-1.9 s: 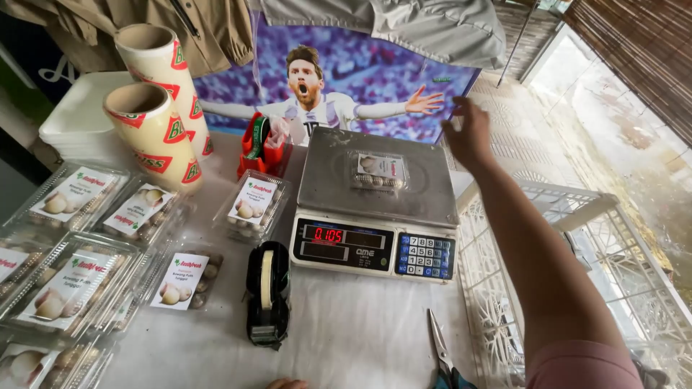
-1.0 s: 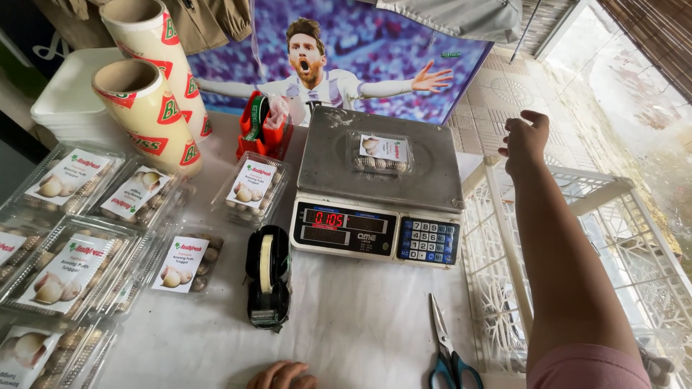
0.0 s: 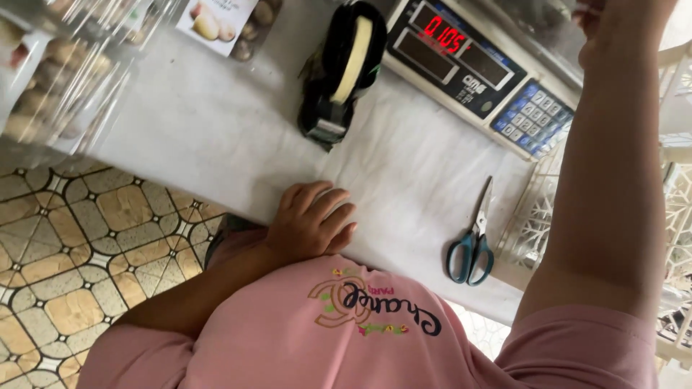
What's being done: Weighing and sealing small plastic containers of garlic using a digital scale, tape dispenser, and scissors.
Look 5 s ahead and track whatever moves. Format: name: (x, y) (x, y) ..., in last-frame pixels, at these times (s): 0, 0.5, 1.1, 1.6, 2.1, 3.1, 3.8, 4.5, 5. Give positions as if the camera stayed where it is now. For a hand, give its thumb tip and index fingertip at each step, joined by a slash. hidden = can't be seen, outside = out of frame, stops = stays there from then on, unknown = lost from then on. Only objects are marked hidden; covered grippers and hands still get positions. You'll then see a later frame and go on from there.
clear plastic garlic container with label: (509, 67) (444, 172) (421, 205) stops
strip of clear tape: hidden hidden hidden hidden (282, 198) (360, 234) (391, 251) (396, 242) (388, 233)
left hand: (354, 223)/(348, 207) (320, 187)/(310, 161) (318, 145)/(313, 124) (322, 146)/(305, 128) (296, 149)/(288, 163) (364, 221)/(359, 216) (383, 237)/(378, 233) (372, 226)/(368, 231) (359, 214)/(352, 191)
right hand: outside (463, 181)/(481, 166) (346, 124)/(345, 141) (325, 158)/(340, 187) (300, 235)/(297, 240) (357, 258)/(357, 258) (405, 266)/(404, 270) (421, 255)/(422, 256) (416, 248)/(434, 244)

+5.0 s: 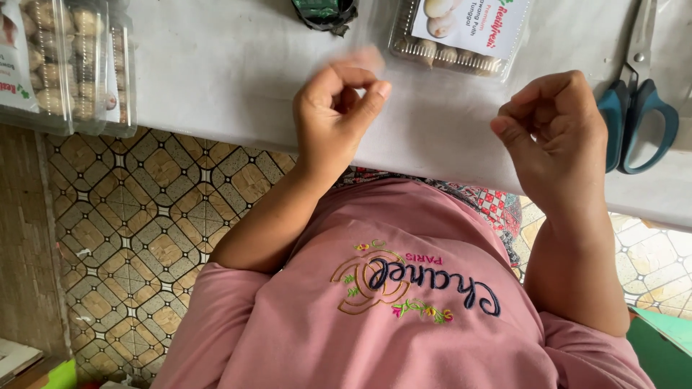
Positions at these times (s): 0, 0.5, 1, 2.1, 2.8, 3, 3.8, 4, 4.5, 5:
clear plastic garlic container with label: (463, 27) (463, 27) (463, 27) (463, 21) (466, 19) (466, 19) (463, 19) (463, 19) (463, 23) (486, 22)
strip of clear tape: (441, 105) (445, 87) (443, 79) (440, 80) (441, 78) (441, 79) (440, 80) (439, 80) (449, 82) (478, 84)
left hand: (386, 86)/(367, 56) (381, 68)/(367, 33) (380, 63)/(391, 32) (379, 65)/(396, 38) (380, 63)/(397, 35) (380, 64)/(396, 35) (379, 63)/(398, 37) (380, 68)/(383, 35) (402, 52)/outside (464, 91)/(498, 33)
right hand: (499, 118)/(527, 102) (512, 96)/(551, 70) (506, 94)/(529, 55) (505, 94)/(499, 55) (506, 94)/(499, 54) (506, 95)/(501, 53) (504, 95)/(500, 55) (504, 97)/(499, 57) (505, 97)/(503, 58) (514, 93)/(507, 73)

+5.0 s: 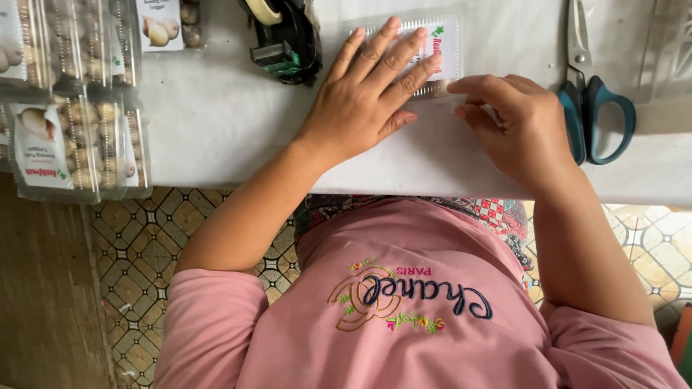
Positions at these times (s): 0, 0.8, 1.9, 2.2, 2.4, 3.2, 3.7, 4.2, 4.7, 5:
clear plastic garlic container with label: (416, 56) (417, 63) (409, 60) (415, 54) (409, 55) (425, 44) (425, 44) (418, 44) (419, 31) (424, 31)
left hand: (423, 113)/(437, 60) (408, 102)/(435, 61) (418, 101)/(435, 58) (405, 104)/(433, 56) (407, 102)/(432, 51) (399, 96)/(438, 55) (394, 119)/(409, 101) (381, 100)/(364, 115) (383, 87)/(367, 97) (391, 95)/(369, 103)
right hand: (467, 108)/(454, 92) (484, 98)/(470, 113) (456, 93)/(453, 109) (475, 95)/(481, 101) (465, 106)/(463, 103) (439, 86)/(443, 97) (448, 80)/(451, 93) (443, 85)/(443, 96) (446, 75)/(444, 82) (559, 9)/(546, 31)

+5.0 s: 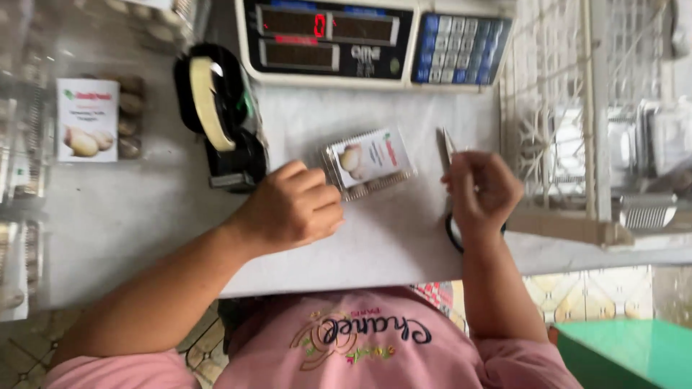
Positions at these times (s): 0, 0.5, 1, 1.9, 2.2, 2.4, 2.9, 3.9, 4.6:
clear plastic garlic container with label: (368, 162) (369, 161) (371, 162) (372, 166) (375, 174) (375, 176) (387, 168) (380, 180) (385, 187)
teal-handled scissors: (450, 162) (450, 162) (450, 162) (459, 189) (470, 191) (472, 199) (465, 246) (441, 225) (439, 223)
left hand: (345, 210)/(324, 213) (350, 209)/(361, 170) (350, 216)/(365, 168) (360, 208)/(352, 163) (360, 193)/(349, 145) (364, 193)/(346, 134) (386, 173)/(358, 139) (380, 177)/(376, 143) (385, 185)/(379, 152)
right hand: (457, 154)/(450, 166) (439, 170)/(437, 150) (420, 181)/(421, 156) (458, 200)/(473, 179) (463, 228)/(484, 189) (459, 238)/(469, 201) (453, 276)/(453, 247) (449, 242)/(431, 212) (442, 240)/(428, 213)

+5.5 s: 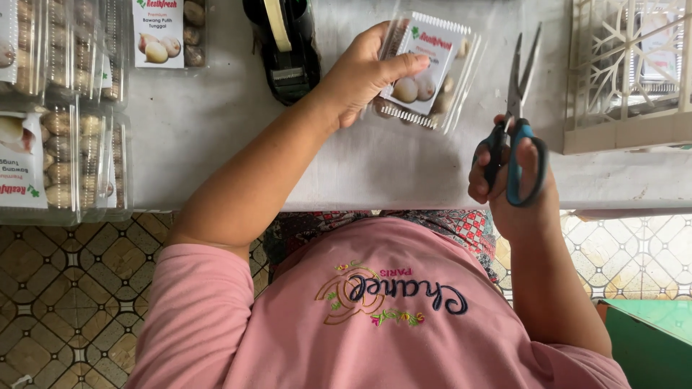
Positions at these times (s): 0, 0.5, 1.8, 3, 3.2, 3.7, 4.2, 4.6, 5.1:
clear plastic garlic container with label: (427, 69) (414, 50) (416, 53) (408, 50) (408, 47) (408, 47) (419, 68) (412, 78) (412, 78)
teal-handled scissors: (512, 121) (483, 136) (483, 132) (480, 132) (480, 129) (477, 128) (518, 111) (520, 94) (520, 95)
left hand: (424, 61)/(424, 40) (414, 45)/(392, 35) (413, 49)/(389, 33) (409, 41)/(383, 27) (407, 43)/(381, 28) (409, 41)/(383, 29) (416, 52)/(390, 24) (408, 67)/outside (296, 98)/(256, 52)
right hand: (522, 144)/(498, 124) (483, 167)/(476, 134) (485, 158)/(475, 130) (485, 158)/(474, 127) (482, 157)/(474, 128) (476, 155)/(471, 127) (510, 146)/(534, 107) (522, 129)/(527, 96) (324, 54)/(328, 56)

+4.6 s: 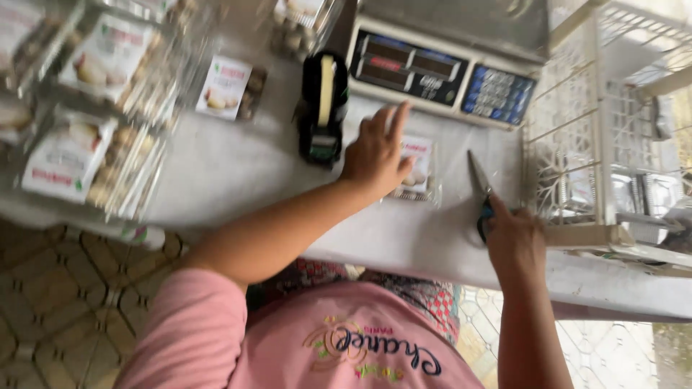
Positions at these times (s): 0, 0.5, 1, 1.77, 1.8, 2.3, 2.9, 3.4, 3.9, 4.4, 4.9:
strip of clear tape: hidden hidden (322, 139) (325, 183) (327, 182) (333, 193) (372, 206) (399, 216) (413, 214) (413, 208) (411, 209)
left hand: (409, 160)/(409, 105) (319, 163)/(300, 124) (329, 150)/(310, 137) (327, 152)/(326, 158) (328, 154)/(328, 158) (324, 171)/(323, 168) (359, 181)/(348, 171) (373, 203)/(367, 200) (381, 206)/(379, 183) (376, 205)/(386, 185) (373, 206)/(388, 185)
right hand: (488, 224)/(493, 200) (350, 137)/(350, 139) (328, 130)/(323, 138) (329, 212)/(326, 215) (329, 213)/(326, 216) (339, 221)/(337, 219) (391, 220)/(391, 220) (428, 229)/(425, 229) (445, 216)/(452, 207) (447, 210)/(439, 195) (444, 215)/(433, 193)

